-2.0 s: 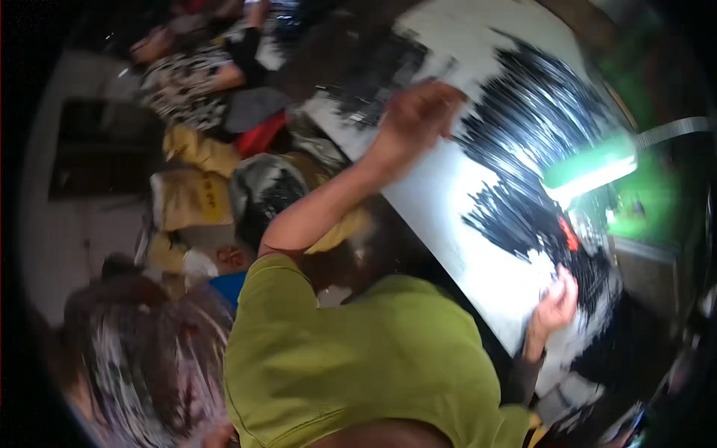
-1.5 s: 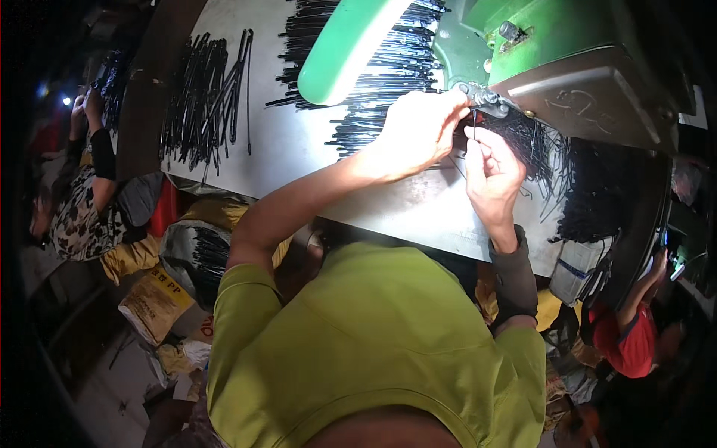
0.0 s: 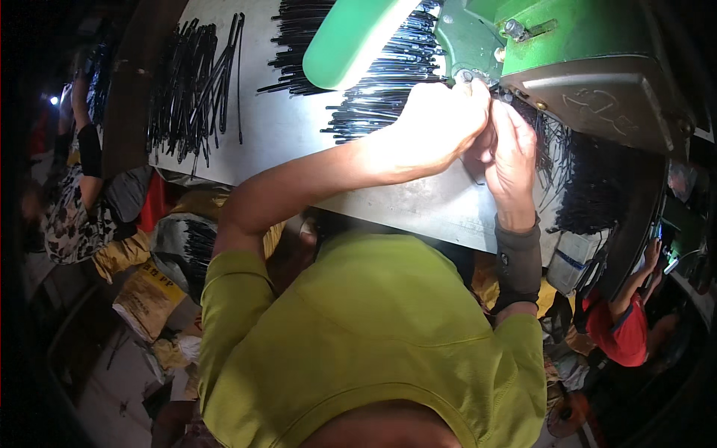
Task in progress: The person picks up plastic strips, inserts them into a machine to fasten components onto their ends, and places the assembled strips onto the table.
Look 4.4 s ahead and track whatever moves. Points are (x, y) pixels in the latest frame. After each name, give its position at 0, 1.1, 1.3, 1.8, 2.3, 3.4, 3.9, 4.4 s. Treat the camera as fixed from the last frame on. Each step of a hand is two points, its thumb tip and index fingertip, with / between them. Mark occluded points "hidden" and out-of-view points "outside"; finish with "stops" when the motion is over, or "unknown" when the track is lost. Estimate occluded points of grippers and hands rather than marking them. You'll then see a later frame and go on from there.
short black strip: (484, 94) (466, 192) (490, 142) (493, 130) (502, 123) (464, 102) (486, 86) (491, 83)
long black strip: hidden hidden (476, 87) (489, 90) (491, 89) (458, 101) (470, 76) (479, 73)
thin hooked wire: (493, 101) (469, 169) (486, 119) (496, 102) hidden hidden hidden hidden
left hand: (468, 120)/(481, 94) (429, 73)/(458, 44) (459, 94)/(474, 77) (465, 102)/(482, 85) (469, 96)/(486, 81) (432, 115)/(429, 132) (426, 80)/(442, 82) (462, 60)/(470, 71)
right hand: (497, 105)/(479, 107) (470, 187)/(467, 176) (478, 134)/(481, 130) (487, 118)/(486, 111) (492, 112)/(491, 108) (489, 104)/(467, 97) (546, 123)/(534, 111) (550, 127)/(536, 113)

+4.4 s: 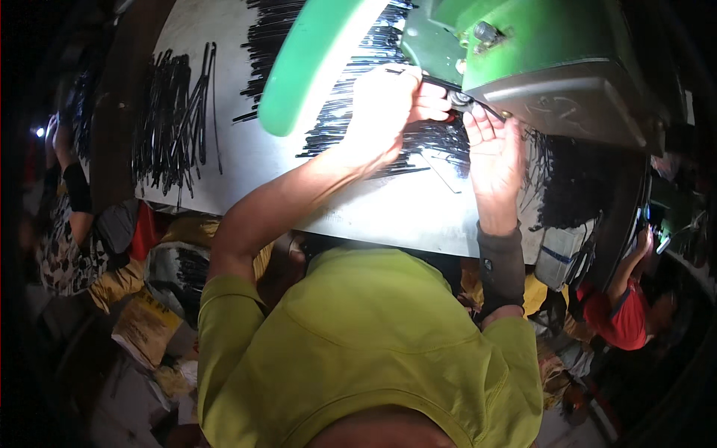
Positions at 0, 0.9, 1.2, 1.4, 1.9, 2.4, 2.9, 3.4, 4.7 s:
short black strip: (450, 90) (446, 178) (406, 163) (400, 157) (389, 173) (388, 172) (389, 164) (394, 170) (392, 157)
long black strip: (437, 82) (442, 168) (410, 156) (404, 150) (395, 162) (395, 160) (397, 154) (400, 156) (399, 148)
thin black rod: hidden hidden hidden (453, 133) (454, 182) (455, 183) (466, 178) (417, 186) (412, 166)
left hand: (417, 73)/(427, 81) (413, 117)/(421, 126) (432, 117)/(432, 126) (428, 114)/(434, 119) (436, 114)/(438, 97) (449, 112)/(450, 93) (446, 110)/(445, 98) (444, 114)/(445, 97) (454, 97)/(446, 95)
right hand: (515, 124)/(499, 112) (580, 167)/(582, 158) (499, 150)/(496, 134) (449, 130)/(449, 121) (451, 113)/(446, 111) (458, 108)/(451, 106) (464, 109)/(449, 121) (427, 142)/(409, 165) (447, 162)/(442, 162)

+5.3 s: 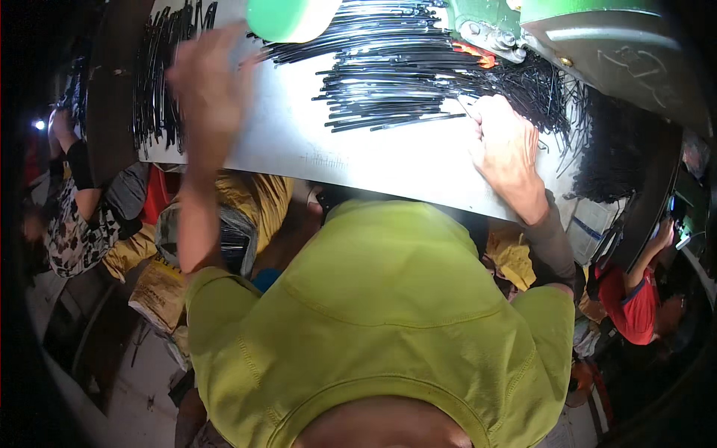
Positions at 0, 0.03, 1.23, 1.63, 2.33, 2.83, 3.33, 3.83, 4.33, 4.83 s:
short black strip: hidden hidden (458, 44) (462, 45) (495, 40) (494, 37) (489, 36) (488, 42) (459, 133) (486, 104)
thin hooked wire: (465, 110) (465, 108) (478, 61) (480, 59) (511, 55) (509, 52) (510, 50) (511, 46) (446, 135) (466, 110)
left hand: (232, 50)/(224, 45) (276, 67)/(273, 57) (435, 53)/(445, 44) (441, 54)/(453, 43) (490, 49)/(486, 38) (493, 44)/(481, 42) (465, 42)/(471, 30) (481, 63)/(485, 45) (369, 23)/(372, 8) (415, 23)/outside
right hand: (476, 127)/(478, 116) (476, 128)/(478, 117) (483, 75)/(482, 69) (484, 74)/(483, 68) (513, 69)/(506, 63) (510, 64)/(507, 62) (512, 64)/(498, 67) (508, 63)/(494, 55) (471, 137)/(473, 129) (469, 111)/(471, 109)

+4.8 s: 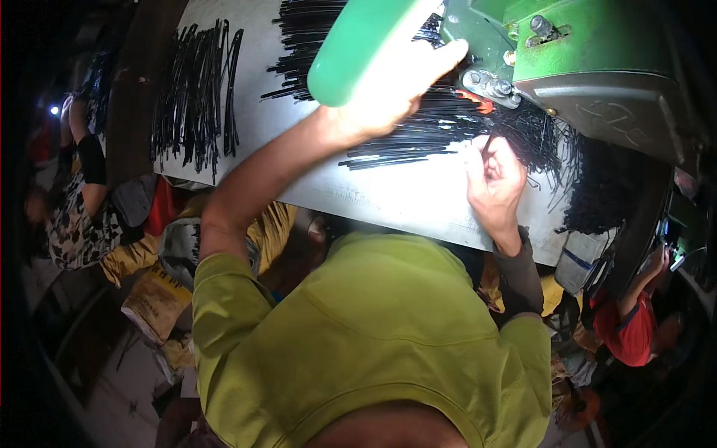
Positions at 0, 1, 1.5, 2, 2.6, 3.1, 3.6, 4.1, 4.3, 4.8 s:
short black strip: (486, 148) (502, 140) (504, 135) (462, 103) (489, 93) (501, 83) (495, 79) stops
long black strip: (462, 63) (492, 84) (497, 92) (456, 101) (473, 84) (488, 74) stops
thin hooked wire: (469, 152) (506, 106) (505, 107) hidden hidden hidden hidden hidden hidden hidden
left hand: (430, 74)/(461, 55) (463, 93)/(487, 79) (464, 123)/(473, 87) (428, 112)/(424, 128) (431, 79)/(443, 81) (466, 59)/(475, 63) (464, 60)/(471, 69) (474, 65)/(480, 69) stops
right hand: (471, 154)/(473, 152) (493, 127)/(491, 120) (494, 126)/(488, 124) (490, 110)/(472, 102) (555, 126)/(539, 108) stops

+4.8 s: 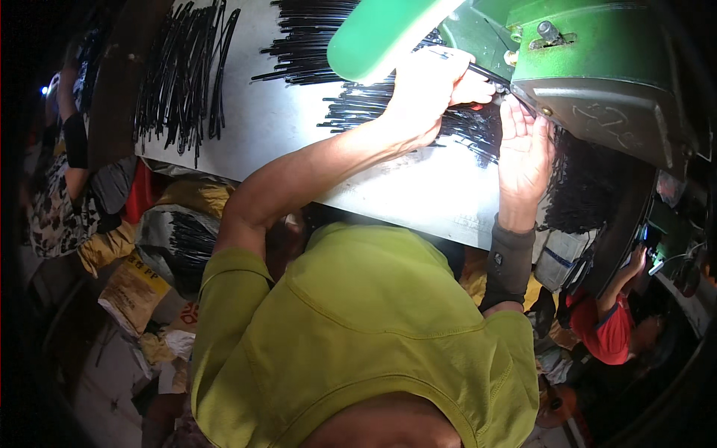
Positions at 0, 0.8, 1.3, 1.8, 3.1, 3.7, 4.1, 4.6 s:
short black strip: (493, 77) (494, 77) (493, 78) (495, 77) (479, 130) (489, 137) (496, 130) (494, 127)
long black strip: (482, 71) (484, 71) (484, 71) (487, 70) (473, 97) (496, 95) (503, 97) (502, 95)
left hand: (472, 65)/(478, 67) (471, 63)/(478, 69) (470, 63)/(477, 70) (476, 59)/(482, 65) (478, 114)/(478, 116) (498, 109)/(498, 112) (504, 104)/(505, 107) (500, 103)/(502, 109)
right hand: (545, 123)/(536, 109) (546, 120)/(537, 106) (545, 121)/(535, 109) (546, 121)/(536, 108) (487, 158)/(492, 136) (501, 147)/(502, 130) (502, 140)/(506, 124) (497, 137)/(504, 123)

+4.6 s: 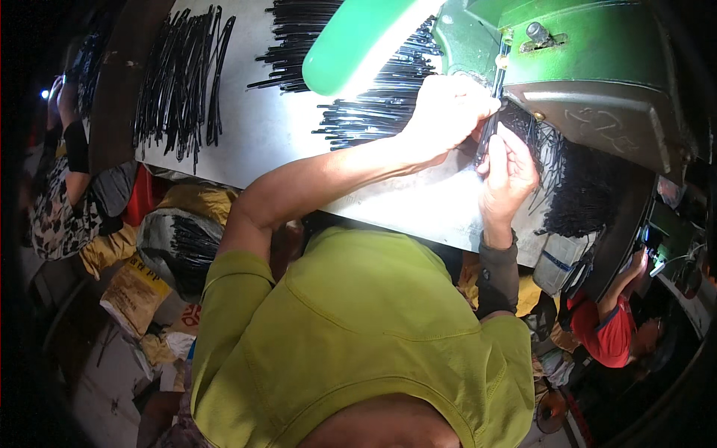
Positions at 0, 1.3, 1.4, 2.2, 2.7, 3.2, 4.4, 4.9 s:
short black strip: (488, 131) (442, 155) (440, 146) (441, 162) (426, 163) (420, 167) (418, 163) (424, 169)
long black strip: (496, 97) (442, 137) (437, 129) (447, 147) (442, 142) (435, 147) (434, 145) (439, 149)
thin black rod: hidden hidden hidden hidden (489, 179) hidden (480, 173) (437, 180)
left hand: (494, 107)/(497, 112) (439, 63)/(451, 76) (425, 68)/(436, 78) (473, 118)/(475, 116) (480, 111)/(482, 116) (477, 111)/(482, 93) (482, 106)/(489, 90) (479, 111)/(484, 96)
right hand: (493, 141)/(499, 126) (447, 172)/(434, 185) (471, 179)/(464, 180) (522, 151)/(525, 147) (494, 116)/(491, 111) unknown

